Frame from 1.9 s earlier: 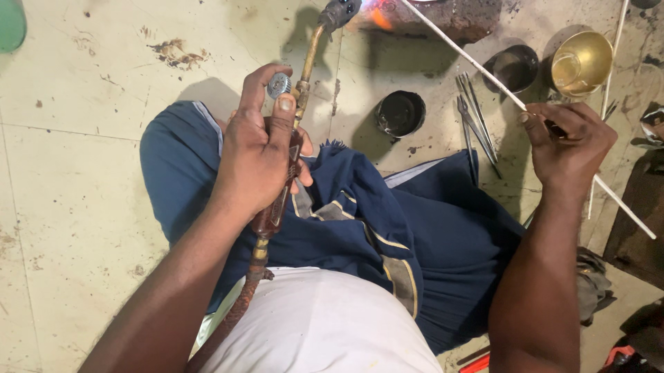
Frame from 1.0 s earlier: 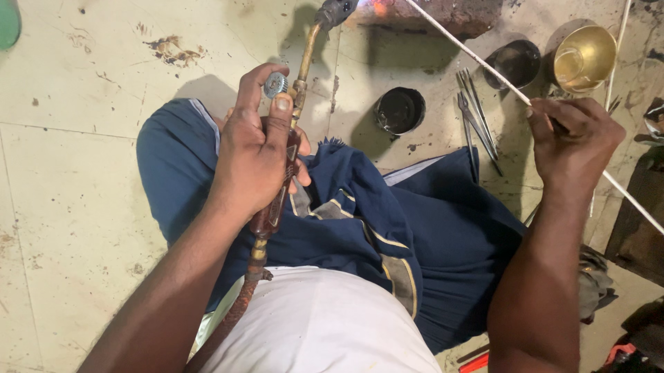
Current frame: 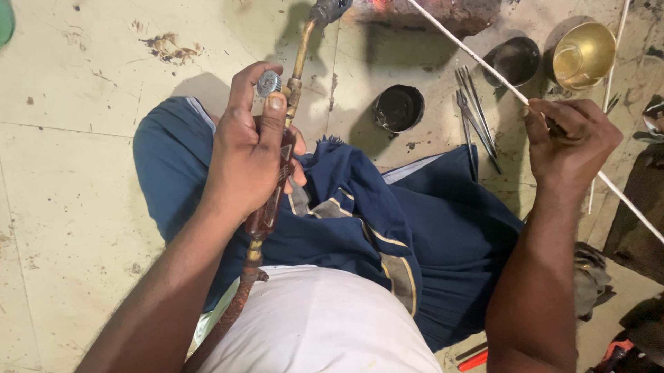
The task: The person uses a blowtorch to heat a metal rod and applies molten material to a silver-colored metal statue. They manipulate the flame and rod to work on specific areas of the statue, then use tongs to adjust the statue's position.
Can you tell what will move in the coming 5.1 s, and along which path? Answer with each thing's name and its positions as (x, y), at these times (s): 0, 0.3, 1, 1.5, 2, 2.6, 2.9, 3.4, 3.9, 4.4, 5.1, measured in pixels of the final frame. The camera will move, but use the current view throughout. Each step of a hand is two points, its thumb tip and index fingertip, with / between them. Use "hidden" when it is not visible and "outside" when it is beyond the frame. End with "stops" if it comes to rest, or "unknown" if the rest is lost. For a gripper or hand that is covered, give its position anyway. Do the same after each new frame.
brass blowtorch with brown handle: (283, 151) (284, 152) (284, 153) (285, 155) (284, 156) (283, 155) (281, 155) (277, 158) (278, 156) (279, 156) (214, 148)
left hand: (282, 94)/(280, 65) (281, 97)/(279, 70) (282, 98)/(284, 72) (284, 103)/(283, 76) (283, 103)/(282, 76) (282, 100)/(282, 74) (280, 101)/(280, 74) (274, 105)/(274, 78) (276, 103)/(275, 76) (274, 104)/(275, 77) (184, 107)/(186, 67)

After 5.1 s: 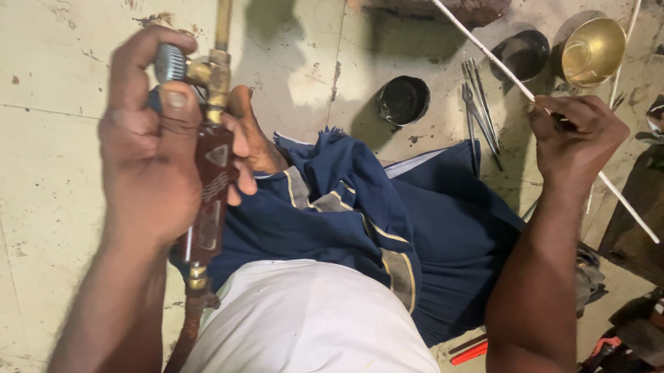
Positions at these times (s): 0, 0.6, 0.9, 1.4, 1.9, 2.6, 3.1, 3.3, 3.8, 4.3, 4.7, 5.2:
brass blowtorch with brown handle: (214, 135) (188, 131) (189, 130) (189, 131) (189, 130) (189, 128) (187, 128) (187, 127) (187, 127) (186, 126) stops
left hand: (184, 90)/(185, 47) (151, 77)/(153, 37) (153, 75)/(154, 43) (151, 79)/(153, 39) (151, 75)/(154, 39) (149, 74)/(151, 45) (147, 75)/(148, 46) (148, 76)/(148, 46) (148, 74)/(152, 45) (148, 74)/(148, 44) (146, 73)/(145, 47) (140, 70)/(142, 41)

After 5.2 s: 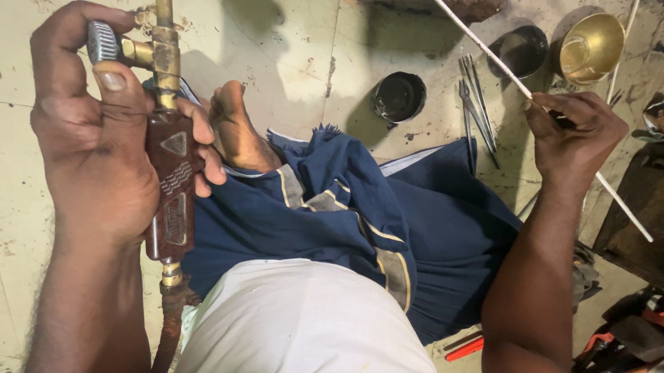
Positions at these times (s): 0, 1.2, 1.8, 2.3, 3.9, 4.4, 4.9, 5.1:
brass blowtorch with brown handle: (168, 122) (105, 31) (132, 15) (86, 23) outside stops
long thin silver rod: (529, 95) (527, 98) (523, 99) (520, 101) (529, 99) (532, 95) (519, 103) (512, 103)
left hand: (121, 64)/(124, 33) outside outside outside unknown
right hand: (536, 103)/(543, 102) (530, 104)/(543, 100) (531, 107)/(542, 107) (523, 105)/(536, 103) (523, 104)/(544, 91) (518, 101)/(546, 82) (511, 114)/(535, 94) (509, 118)/(526, 101)

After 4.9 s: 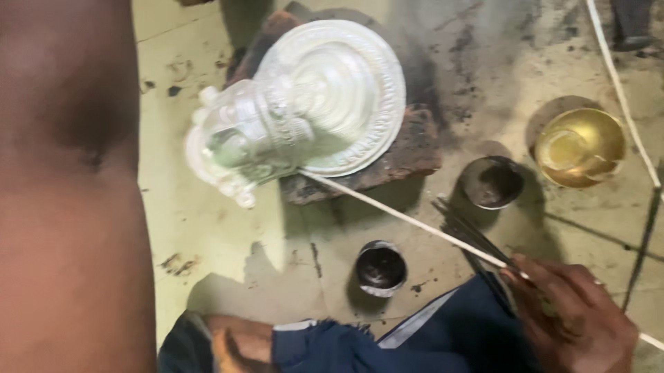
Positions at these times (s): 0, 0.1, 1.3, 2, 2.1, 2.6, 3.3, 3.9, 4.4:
brass blowtorch with brown handle: (83, 295) (83, 295) (140, 280) (169, 281) (170, 281) (164, 292) (179, 281) (185, 275) (157, 281)
long thin silver rod: (508, 267) (503, 264) (508, 249) (513, 246) (510, 243) (509, 238) (507, 227) (517, 252) (489, 285)
soot-stained brick: hidden (145, 25) (163, 190) stops
right hand: (507, 279)/(521, 259) (510, 278)/(515, 263) (515, 256)/(530, 250) (518, 250)/(531, 244) (519, 250)/(531, 245) (528, 249)/(539, 244) (537, 250)/(542, 244) (527, 255)/(538, 253) (501, 301)/(515, 295)

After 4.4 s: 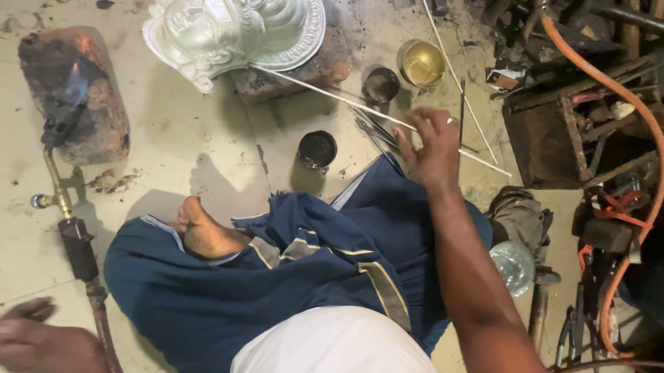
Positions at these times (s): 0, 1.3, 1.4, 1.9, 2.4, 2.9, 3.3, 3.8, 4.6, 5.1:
long metal tweezers: (382, 138) (419, 186) (395, 202) (376, 199) (405, 209) (413, 204) (420, 194) (287, 197) outside hidden
small black cup: (317, 149) (317, 149) (317, 149) (317, 149) (317, 149) (398, 131) (414, 118) hidden hidden hidden
left hand: outside (205, 256)/(154, 238) (260, 237)/(211, 204) (366, 283)/(371, 271) (306, 159)/(282, 134) (380, 153)/(372, 126) (383, 161)/(385, 136) outside outside outside
right hand: (399, 134)/(406, 121) (421, 196)/(413, 205) (415, 206)/(401, 222) (375, 220)/(368, 217) (400, 215)/(391, 214) (404, 221)/(401, 216) (412, 214)/(406, 207) (308, 175)/(312, 172) outside unknown

